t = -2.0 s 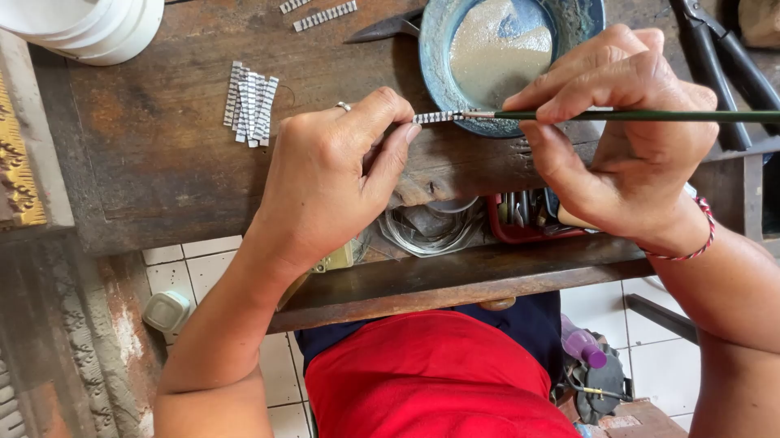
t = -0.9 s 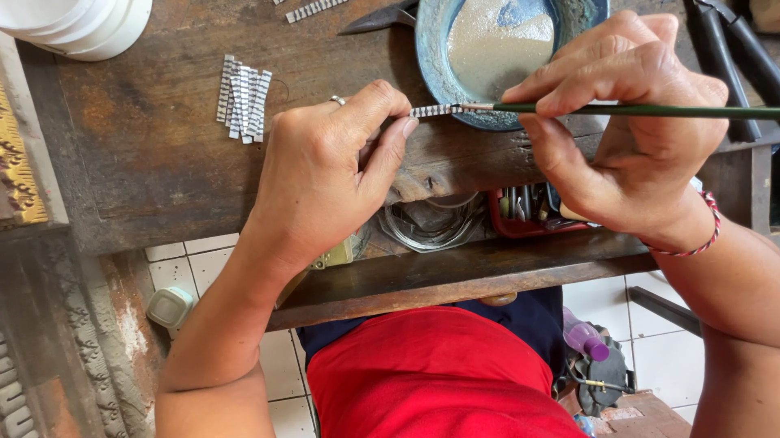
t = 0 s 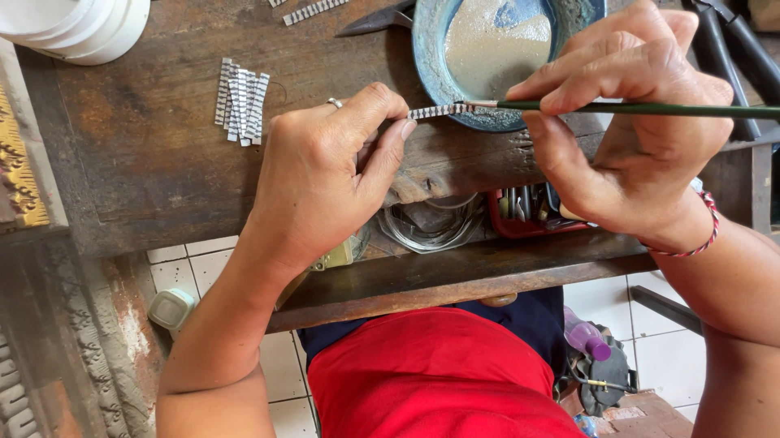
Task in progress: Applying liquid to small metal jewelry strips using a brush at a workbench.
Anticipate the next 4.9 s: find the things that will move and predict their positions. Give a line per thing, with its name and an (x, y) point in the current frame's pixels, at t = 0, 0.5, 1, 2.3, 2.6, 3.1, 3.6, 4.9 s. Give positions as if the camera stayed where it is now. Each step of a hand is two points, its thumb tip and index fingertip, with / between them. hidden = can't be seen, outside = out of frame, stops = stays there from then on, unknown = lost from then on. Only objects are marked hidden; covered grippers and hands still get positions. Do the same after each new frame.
green-handled paintbrush: (646, 109) (646, 113) (632, 144) outside outside outside outside (643, 135)
small notched silver strip: (439, 111) (437, 100) (438, 98) (446, 71) (442, 82) stops
left hand: (401, 118)/(399, 129) (403, 123)/(395, 137) (403, 126)/(398, 141) (420, 109)/(417, 117) (412, 111)/(410, 127) (417, 112)/(409, 132) (419, 113)/(414, 136) (412, 122)/(404, 141)
right hand: (530, 102)/(558, 107) (531, 103)/(558, 109) (523, 106)/(541, 122) (612, 4)/(631, 13) outside/(635, 5) outside/(628, 13) outside/(630, 8) (534, 104)/(546, 120)

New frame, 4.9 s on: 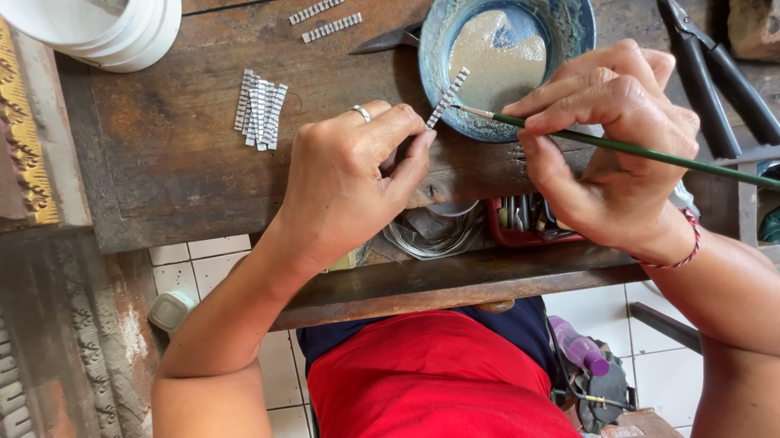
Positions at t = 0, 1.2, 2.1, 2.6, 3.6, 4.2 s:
green-handled paintbrush: (628, 147) (609, 176) (607, 178) (607, 179) (602, 180) (601, 180)
right hand: (529, 117)/(540, 132) (516, 130)/(517, 143) (515, 130)/(512, 147) (517, 135)/(514, 148) (509, 135)/(511, 145) (509, 136)/(511, 147)

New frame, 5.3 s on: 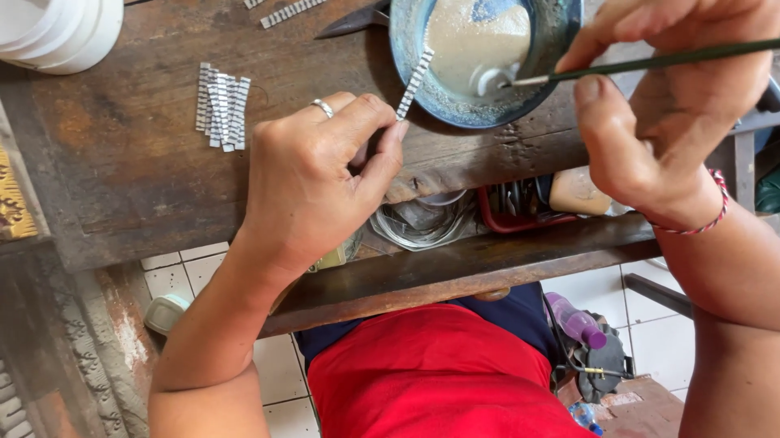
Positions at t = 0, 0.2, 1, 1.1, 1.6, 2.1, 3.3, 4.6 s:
green-handled paintbrush: (676, 58) (674, 97) (663, 132) (661, 157) (698, 69) (690, 67) (541, 208) (585, 171)
right hand: (594, 71)/(662, 23) (589, 106)/(630, 67) (556, 152)/(557, 138) (525, 178)/(519, 175) (555, 101)/(571, 79) (555, 95)/(568, 73) (475, 169)/(468, 170) (491, 121)/(501, 138)

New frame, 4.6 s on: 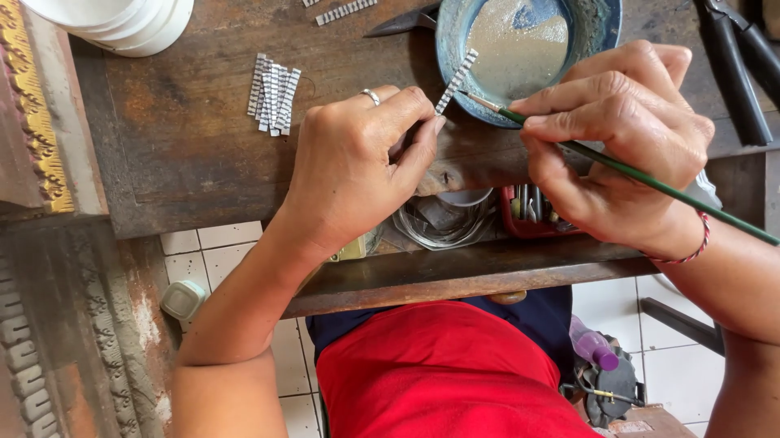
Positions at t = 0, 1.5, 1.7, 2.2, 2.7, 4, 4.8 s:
green-handled paintbrush: (619, 167) (604, 168) (602, 170) (601, 170) (659, 106) outside (704, 43)
right hand: (531, 116)/(539, 133) (517, 116)/(526, 136) (518, 126)/(520, 135) (516, 119)/(521, 133) (573, 94)/(626, 72) (628, 1)/outside (617, 43)/(653, 38)

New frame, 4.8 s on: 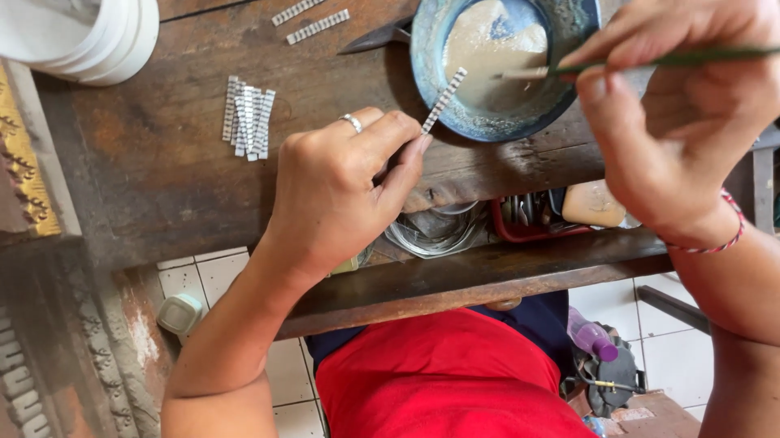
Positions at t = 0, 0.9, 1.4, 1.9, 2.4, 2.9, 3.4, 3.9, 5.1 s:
green-handled paintbrush: (682, 58) (702, 9) (695, 7) (631, 149) (608, 200) (596, 199) (597, 203) (595, 204) (704, 15)
right hand: (595, 59)/(630, 54) (599, 18)/(635, 11) (609, 13)/(616, 17) (540, 129)/(562, 130) (507, 148)/(520, 163) (502, 146)/(508, 163) (499, 153)/(509, 166) (498, 155)/(507, 165) (594, 27)/(640, 22)

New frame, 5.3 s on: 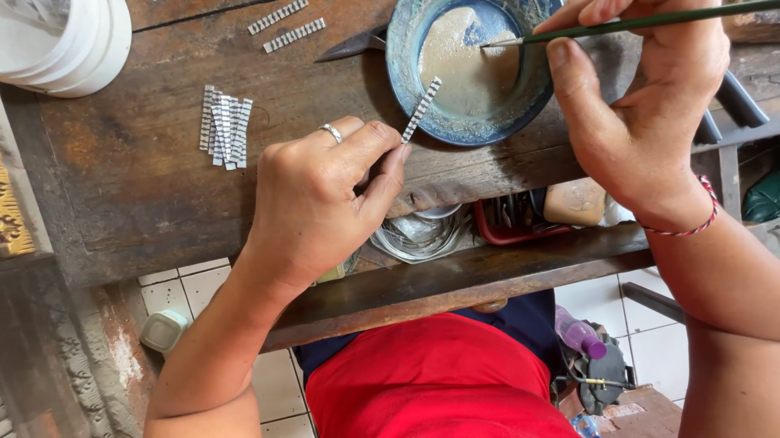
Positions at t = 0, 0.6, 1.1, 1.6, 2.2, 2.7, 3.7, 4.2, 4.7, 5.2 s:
green-handled paintbrush: (663, 19) (653, 28) (583, 189) (573, 195) stops
right hand: (563, 31)/(602, 26) (578, 41)/(631, 22) (483, 151)/(507, 164) (476, 150)/(486, 162) (471, 150)/(486, 162) (478, 151)/(488, 164) (475, 152)/(487, 164) (476, 152)/(487, 164) stops

